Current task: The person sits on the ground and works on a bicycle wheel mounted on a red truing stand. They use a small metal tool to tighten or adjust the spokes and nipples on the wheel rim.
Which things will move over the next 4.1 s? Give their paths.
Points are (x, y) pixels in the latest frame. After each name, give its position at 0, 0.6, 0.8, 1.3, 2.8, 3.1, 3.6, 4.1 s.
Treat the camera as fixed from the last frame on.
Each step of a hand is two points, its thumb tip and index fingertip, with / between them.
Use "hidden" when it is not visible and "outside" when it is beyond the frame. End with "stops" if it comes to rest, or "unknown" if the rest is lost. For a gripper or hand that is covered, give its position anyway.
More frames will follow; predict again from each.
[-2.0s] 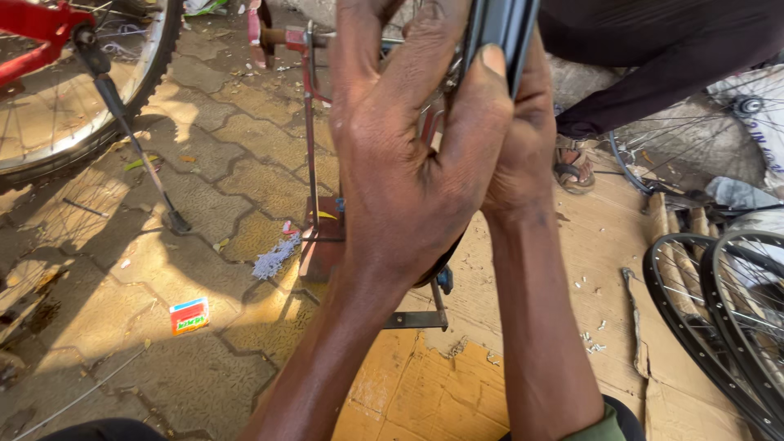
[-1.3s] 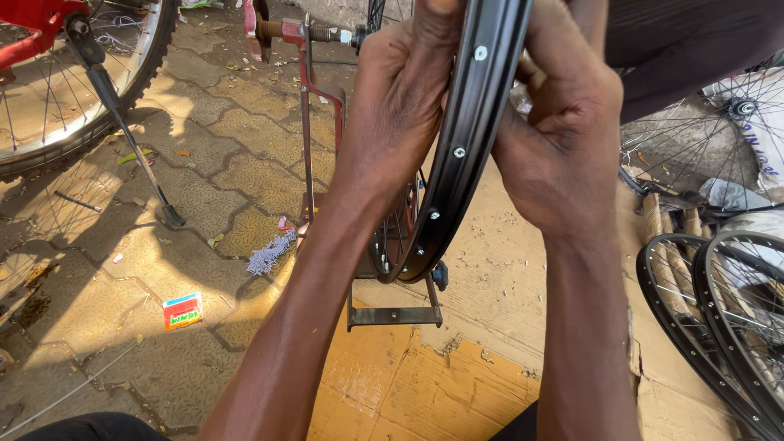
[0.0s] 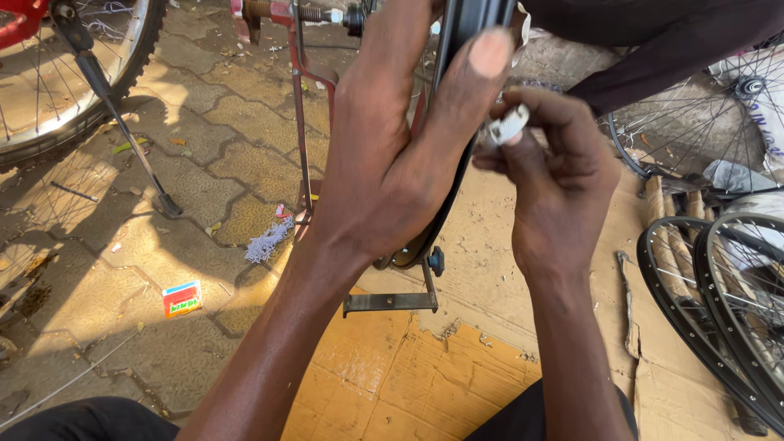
black spoked bicycle wheel: (447, 98) (414, 124) (408, 129) (401, 129) (433, 156) (428, 156) (428, 155) (447, 150)
round silver spoke wrench: (505, 126) (468, 276) (463, 292) (442, 313) (458, 304) (453, 306) stops
left hand: (455, 103)/(468, 26) (342, 191)/(364, 199) (383, 231)/(379, 207) (419, 245)/(387, 238) (323, 292)/(336, 302) (330, 277)/(341, 284) (328, 266)/(345, 265) (386, 148)/(416, 122)
right hand: (500, 135)/(503, 110) (466, 285)/(461, 257) (450, 304)/(453, 277) (427, 328)/(434, 295) (439, 321)/(452, 282) (437, 323)/(451, 282) (433, 320)/(447, 280) (431, 319)/(444, 280)

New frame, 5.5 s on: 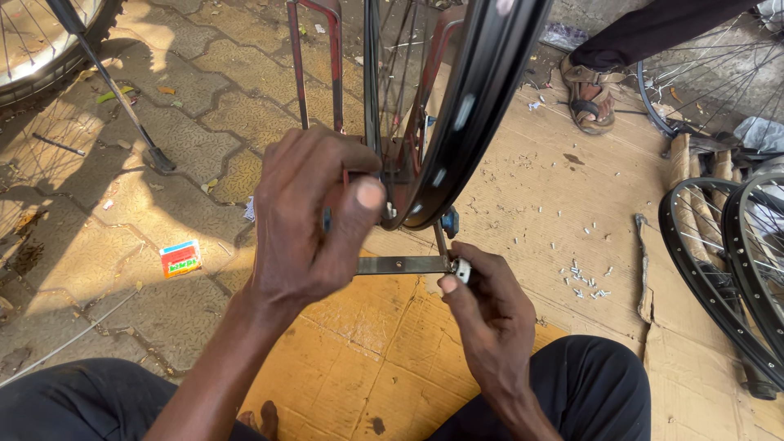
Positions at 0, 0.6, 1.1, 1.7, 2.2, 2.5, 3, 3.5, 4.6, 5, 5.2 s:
black spoked bicycle wheel: (439, 92) (437, 78) (454, 58) (454, 58) (454, 58) (454, 58) (454, 58) (454, 58) (474, 53) (462, 53) (461, 57)
left hand: (375, 185)/(370, 181) (334, 52)/(324, 21) outside outside outside outside outside (323, 146)/(311, 205) (354, 104)/(350, 22) (364, 122)/(405, 164) (334, 128)/(361, 176)
right hand: (452, 279)/(456, 248) (497, 236)/(490, 221) outside outside outside outside outside outside stops

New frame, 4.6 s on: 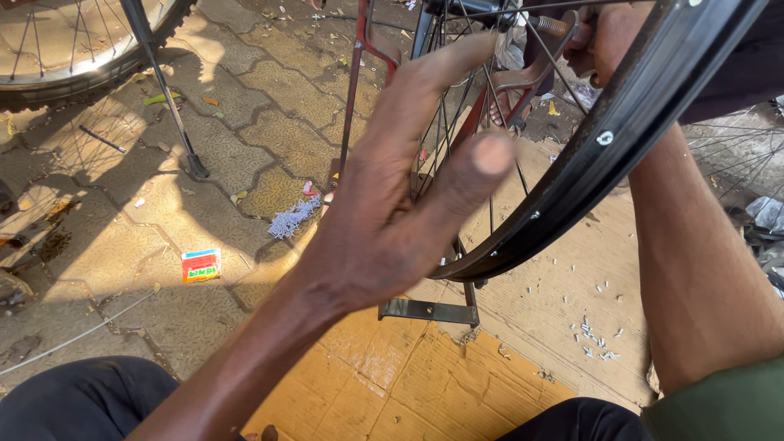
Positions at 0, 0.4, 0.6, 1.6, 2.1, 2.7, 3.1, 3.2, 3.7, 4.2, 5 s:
black spoked bicycle wheel: (527, 110) (514, 108) (510, 111) (510, 111) (515, 112) (512, 109) (512, 110) (515, 110) (484, 100) (472, 105) (468, 111)
round silver spoke wrench: hidden hidden hidden hidden hidden hidden hidden hidden (509, 215) (515, 230) (505, 271)
left hand: (471, 176)/(462, 91) (464, 187)/(480, 223) (415, 180)/(421, 222) (534, 233)/(456, 228) (480, 269)/(449, 260) (526, 219)/(476, 217) (543, 222)/(515, 221) (543, 217)/(527, 218) (518, 230)/(508, 219) (483, 279)/(463, 224) (452, 284)/(445, 266)
right hand: (600, 1)/(576, 21) (597, 1)/(574, 22) (600, 1)/(577, 21) outside/(589, 16) (607, 1)/(581, 23) (600, 2)/(575, 23) outside/(580, 20) (607, 1)/(581, 21) (537, 188)/(513, 180) (542, 234)/(516, 222) (510, 295)/(529, 242)

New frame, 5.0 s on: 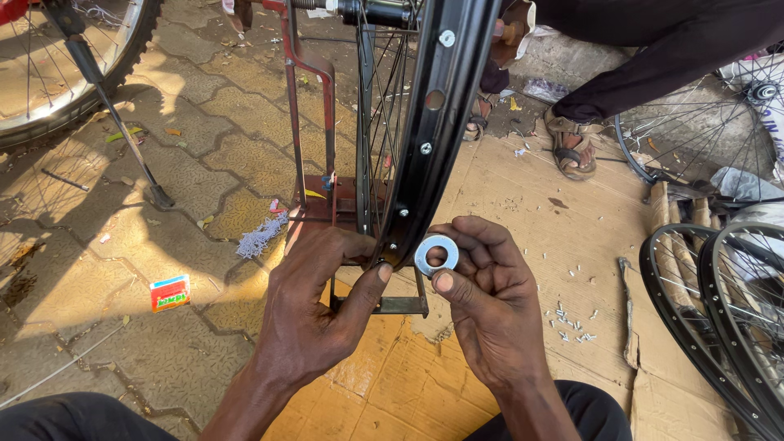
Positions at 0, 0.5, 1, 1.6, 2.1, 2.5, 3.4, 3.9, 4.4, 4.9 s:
black spoked bicycle wheel: (414, 110) (418, 107) (419, 105) (413, 103) (404, 97) (398, 90) (405, 93) (410, 101) (395, 91) (391, 87)
round silver spoke wrench: (436, 255) (443, 245) (453, 193) (426, 72) (437, 26) outside (438, 9) (431, 16) outside (438, 4)
left hand: (383, 272)/(376, 255) (385, 272)/(376, 254) (384, 270)/(380, 246) (407, 244)/(381, 167) (417, 187)/(393, 76) (416, 183)/(391, 77) (424, 201)/(407, 107) (400, 249)/(392, 189) (426, 149)/(390, 65) (420, 159)/(387, 66)
right hand: (441, 276)/(457, 225) (446, 270)/(453, 221) (440, 226)/(471, 175) (437, 112)/(440, 70) (454, 23)/(449, 0) (425, 14)/outside (471, 48)/(440, 0) (447, 20)/outside (490, 2)/(455, 1) (423, 42)/outside

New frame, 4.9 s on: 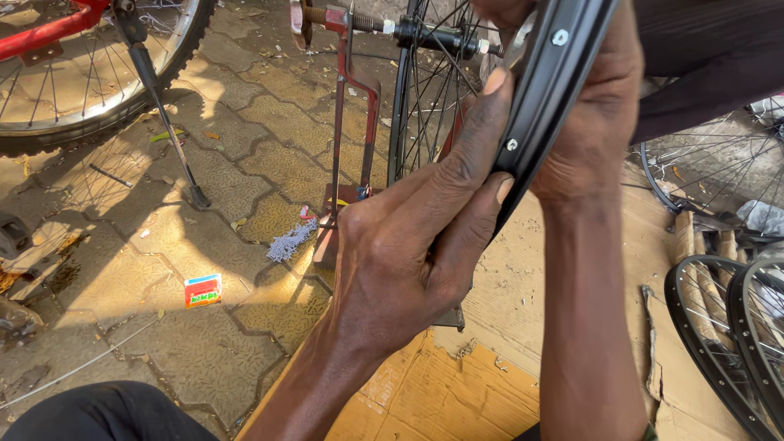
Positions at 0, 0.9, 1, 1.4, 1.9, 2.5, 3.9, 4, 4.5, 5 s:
round silver spoke wrench: (519, 43) (499, 62) (498, 64) (496, 69) (510, 54) (513, 41) hidden hidden (505, 42) (509, 55)
left hand: (491, 183)/(480, 100) (491, 195)/(480, 105) (503, 187)/(482, 89) (474, 224)/(463, 145) (469, 216)/(471, 131) (476, 215)/(474, 136) (473, 194)/(466, 107) (470, 195)/(463, 104) (479, 200)/(467, 110) (473, 229)/(463, 147)
right hand: (502, 76)/(534, 32) (496, 78)/(539, 55) (509, 60)/(556, 35) (511, 101)/(509, 66) (500, 96)/(525, 39) (526, 91)/(548, 62) (499, 26)/(545, 17) (495, 39)/(535, 20) (490, 73)/(534, 60) (536, 88)/(559, 39)

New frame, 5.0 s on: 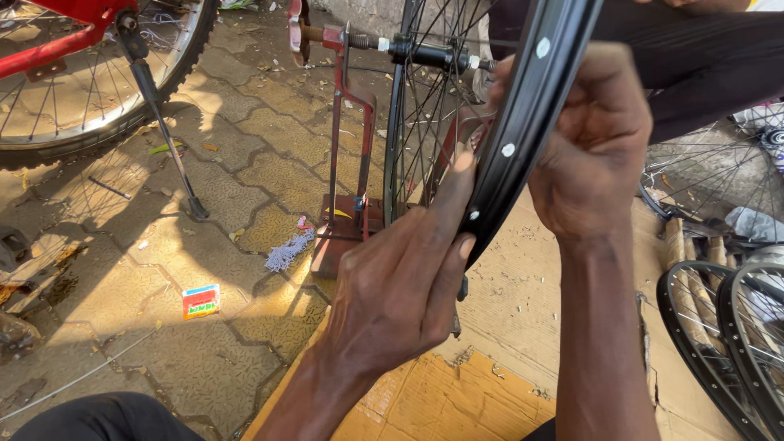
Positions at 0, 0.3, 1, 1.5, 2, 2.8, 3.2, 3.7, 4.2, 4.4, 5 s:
round silver spoke wrench: (496, 78) (498, 84) (493, 66) (489, 79) (486, 91) (498, 68) (486, 100) (472, 100) (491, 94) (491, 105) hidden
left hand: (466, 240)/(454, 163) (480, 207)/(466, 121) (468, 204)/(461, 118) (476, 197)/(468, 110) (472, 222)/(461, 145) (470, 209)/(463, 130) (465, 214)/(462, 129) (466, 222)/(447, 138) (472, 215)/(459, 140) (467, 212)/(461, 128) (457, 245)/(464, 190)
right hand: (521, 109)/(541, 64) (539, 71)/(503, 70) (476, 102)/(530, 92) (489, 98)/(533, 96) (509, 117)/(498, 79) (495, 101)/(541, 98) (472, 122)/(517, 133) (473, 131)/(475, 89) (489, 119)/(477, 67) (475, 113)/(506, 72) (552, 103)/(540, 105)

